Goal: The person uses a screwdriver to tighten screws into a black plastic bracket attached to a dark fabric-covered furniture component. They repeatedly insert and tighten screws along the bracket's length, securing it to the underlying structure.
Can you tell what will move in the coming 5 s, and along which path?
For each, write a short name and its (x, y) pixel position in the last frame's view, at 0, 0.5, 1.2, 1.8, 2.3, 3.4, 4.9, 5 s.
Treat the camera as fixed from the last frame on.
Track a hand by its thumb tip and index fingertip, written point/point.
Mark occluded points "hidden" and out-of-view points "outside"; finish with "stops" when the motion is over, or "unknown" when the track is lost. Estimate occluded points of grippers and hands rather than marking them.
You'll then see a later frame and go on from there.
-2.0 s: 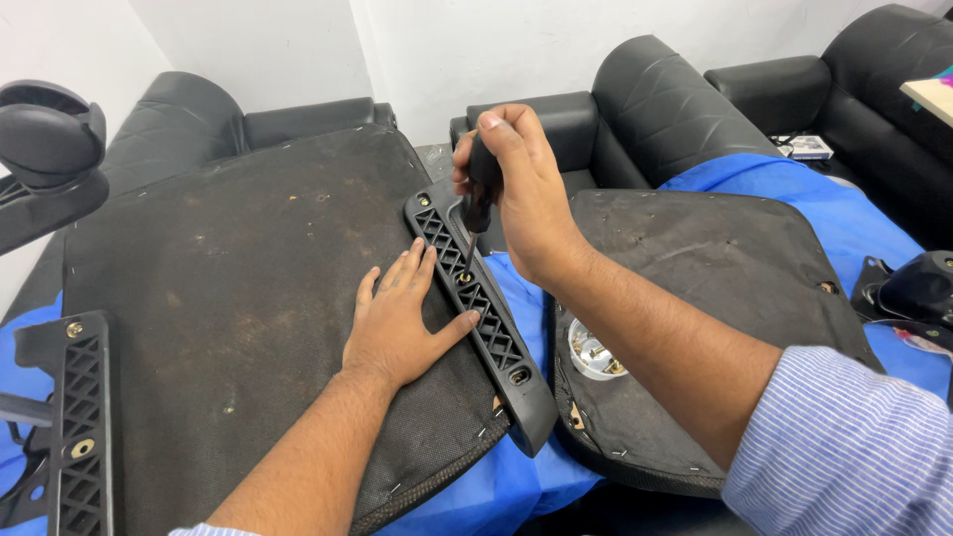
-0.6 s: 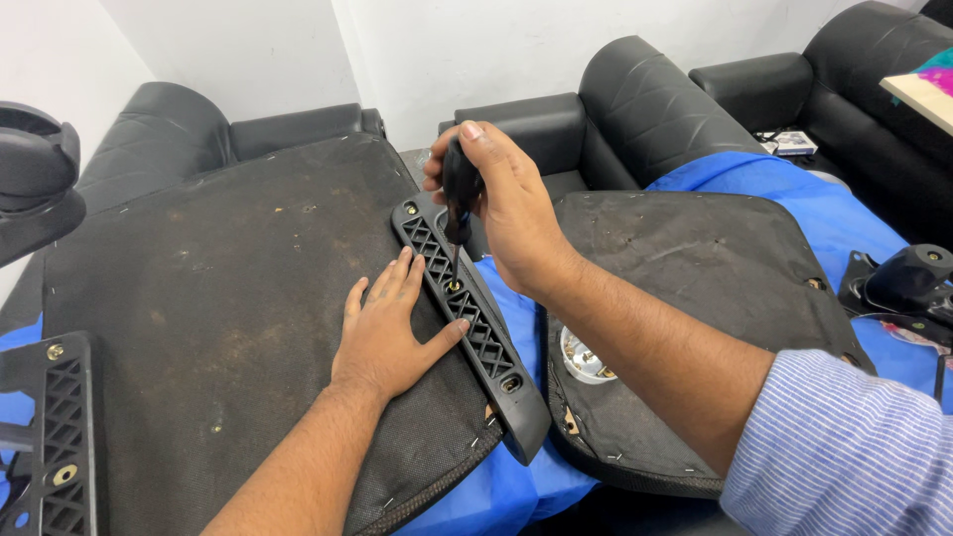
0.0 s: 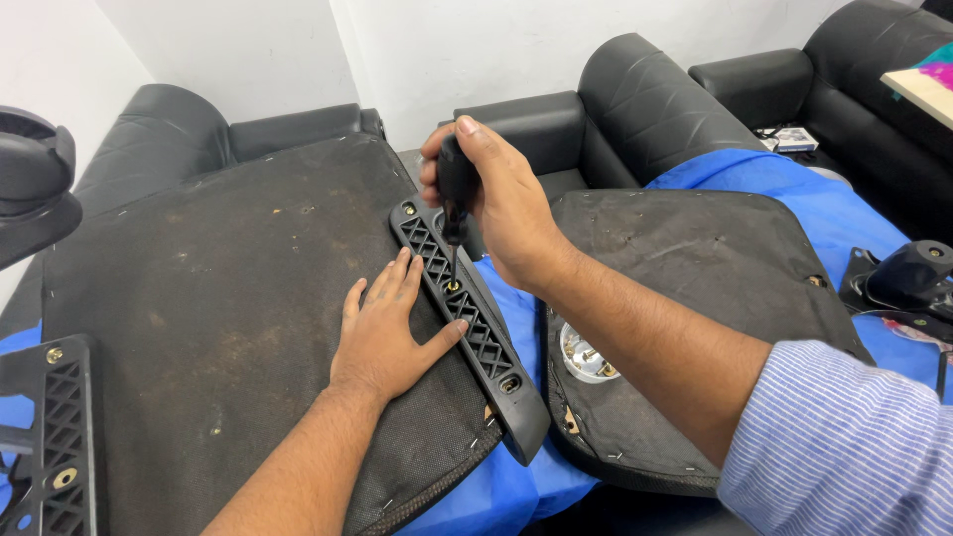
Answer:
brass screw: (453, 286) (454, 286) (454, 286) (453, 286) (451, 283) (435, 273) (425, 276) (427, 277)
left hand: (466, 327)/(411, 257) (466, 327)/(412, 255) (466, 326)/(413, 257) (466, 327)/(413, 259) (464, 323)/(410, 256) (465, 314)/(430, 243) stops
right hand: (472, 123)/(428, 154) (466, 129)/(424, 159) (471, 124)/(430, 150) (465, 123)/(426, 155) (463, 130)/(428, 152) (450, 125)/(438, 152) (460, 113)/(430, 139) (462, 115)/(444, 133)

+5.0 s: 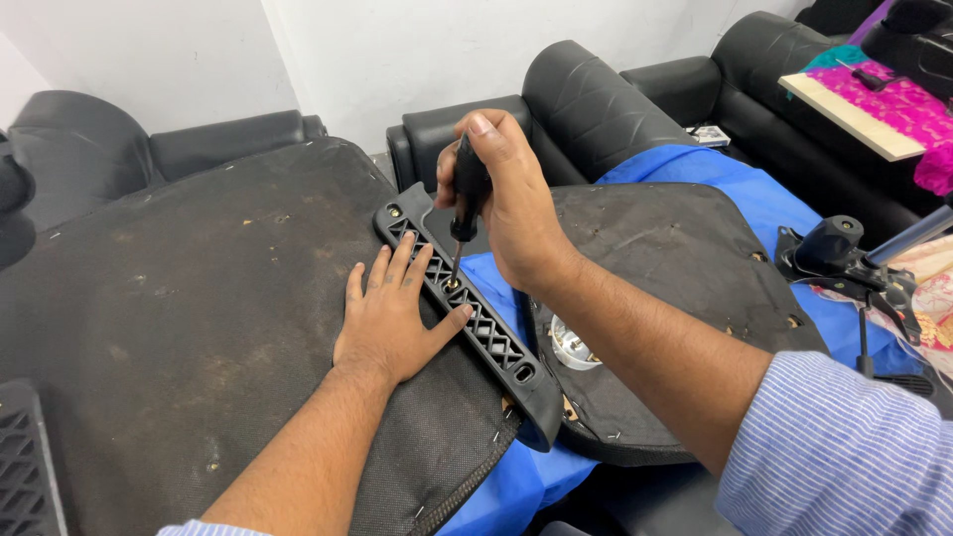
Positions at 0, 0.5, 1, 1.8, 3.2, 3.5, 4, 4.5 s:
left hand: (469, 313)/(423, 246) (469, 312)/(425, 246) (470, 312)/(424, 247) (469, 312)/(425, 247) (467, 312)/(424, 242) (467, 311)/(423, 244) (460, 299)/(426, 246) (456, 297)/(448, 281)
right hand: (483, 123)/(460, 141) (486, 118)/(447, 143) (477, 126)/(440, 154) (479, 116)/(442, 140) (466, 128)/(452, 145) (473, 128)/(447, 149) (468, 130)/(456, 148) (466, 129)/(455, 149)

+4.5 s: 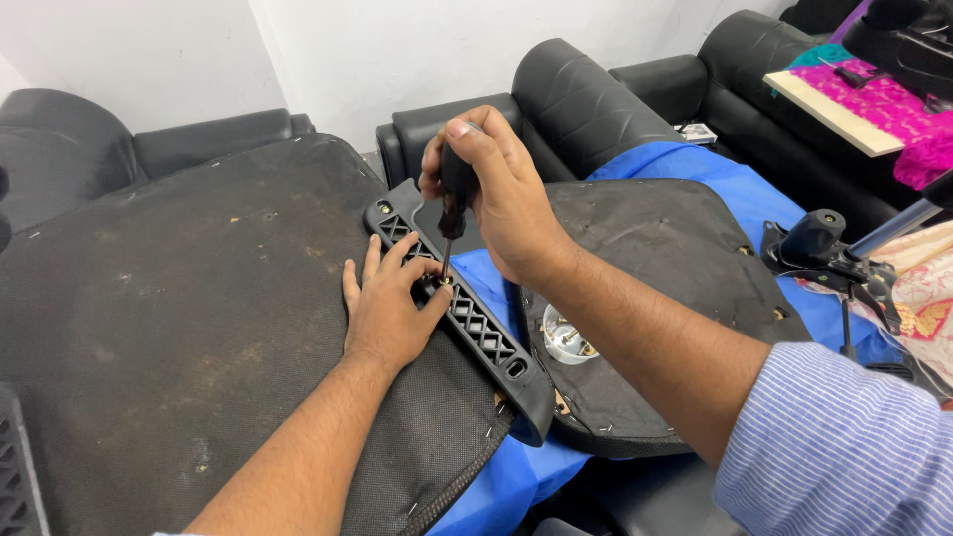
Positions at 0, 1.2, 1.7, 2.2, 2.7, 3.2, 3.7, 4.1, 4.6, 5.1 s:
right hand: (458, 123)/(447, 144) (464, 136)/(428, 154) (461, 134)/(437, 152) (466, 137)/(438, 155) (462, 140)/(449, 158) (453, 153)/(441, 162) (450, 134)/(420, 157) (446, 137)/(424, 162) (460, 124)/(448, 145) (443, 122)/(435, 135)

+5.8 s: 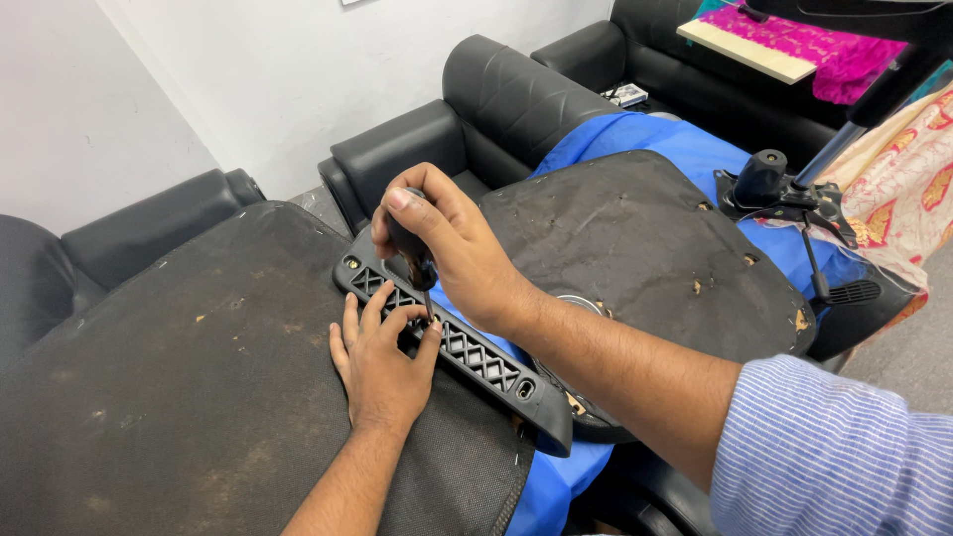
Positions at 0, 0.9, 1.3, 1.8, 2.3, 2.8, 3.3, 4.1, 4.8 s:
right hand: (399, 192)/(391, 209) (401, 201)/(394, 218) (413, 178)/(386, 215) (396, 199)/(382, 220) (412, 195)/(382, 222) (395, 208)/(387, 224) (385, 215)/(377, 226) (412, 186)/(378, 218) (402, 186)/(383, 206)

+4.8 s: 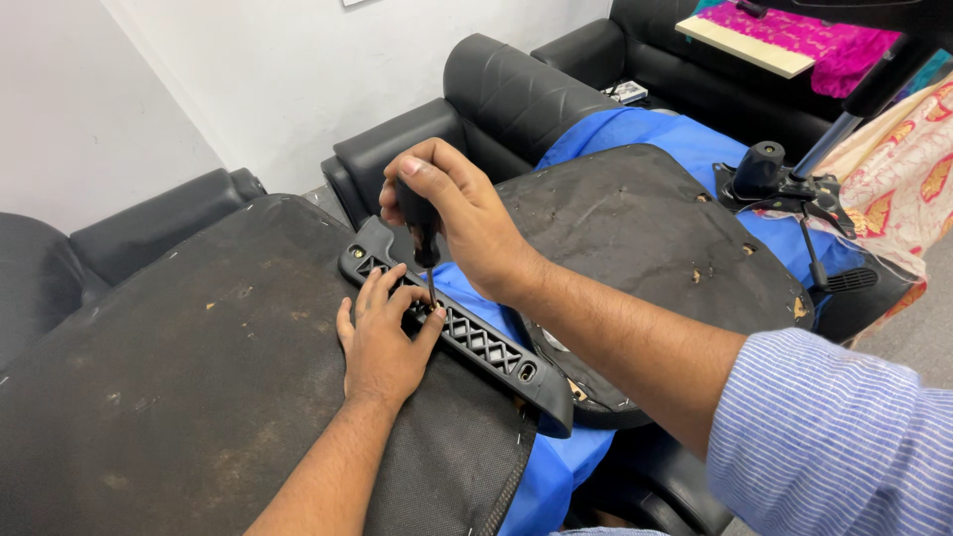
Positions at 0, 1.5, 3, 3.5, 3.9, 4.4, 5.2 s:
right hand: (413, 162)/(394, 183) (402, 149)/(385, 169) (414, 152)/(381, 183) (423, 151)/(397, 183) (410, 162)/(389, 197) (407, 159)/(399, 191) (411, 160)/(389, 209)

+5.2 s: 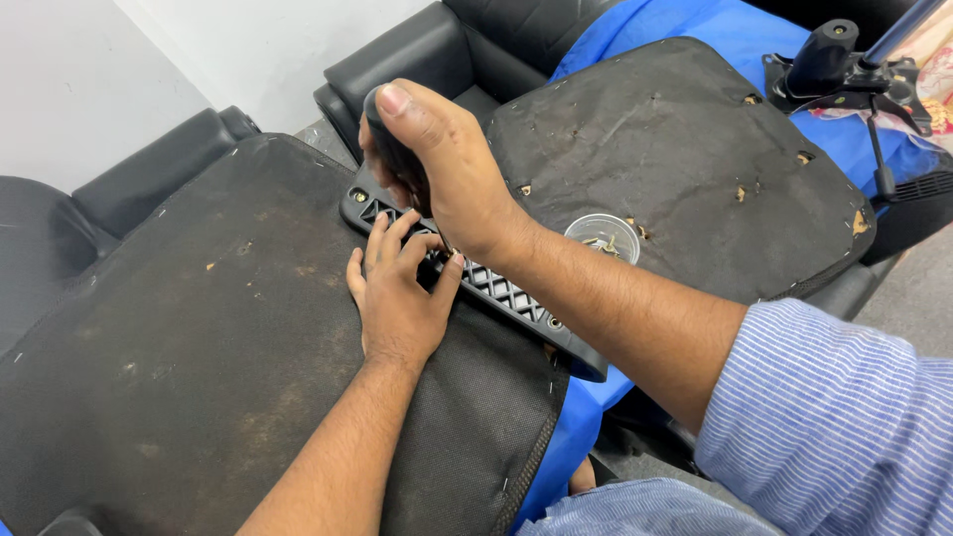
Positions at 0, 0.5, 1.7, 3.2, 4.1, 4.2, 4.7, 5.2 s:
black-handled screwdriver: (411, 173) (439, 163) (435, 177) (427, 174) (413, 175) (414, 175) (422, 176) (432, 176)
right hand: (391, 86)/(376, 152) (432, 55)/(411, 123) (427, 81)/(400, 148) (411, 80)/(391, 123) (397, 97)/(379, 131) (389, 100)/(386, 119) (397, 96)/(395, 117) (429, 78)/(408, 117)

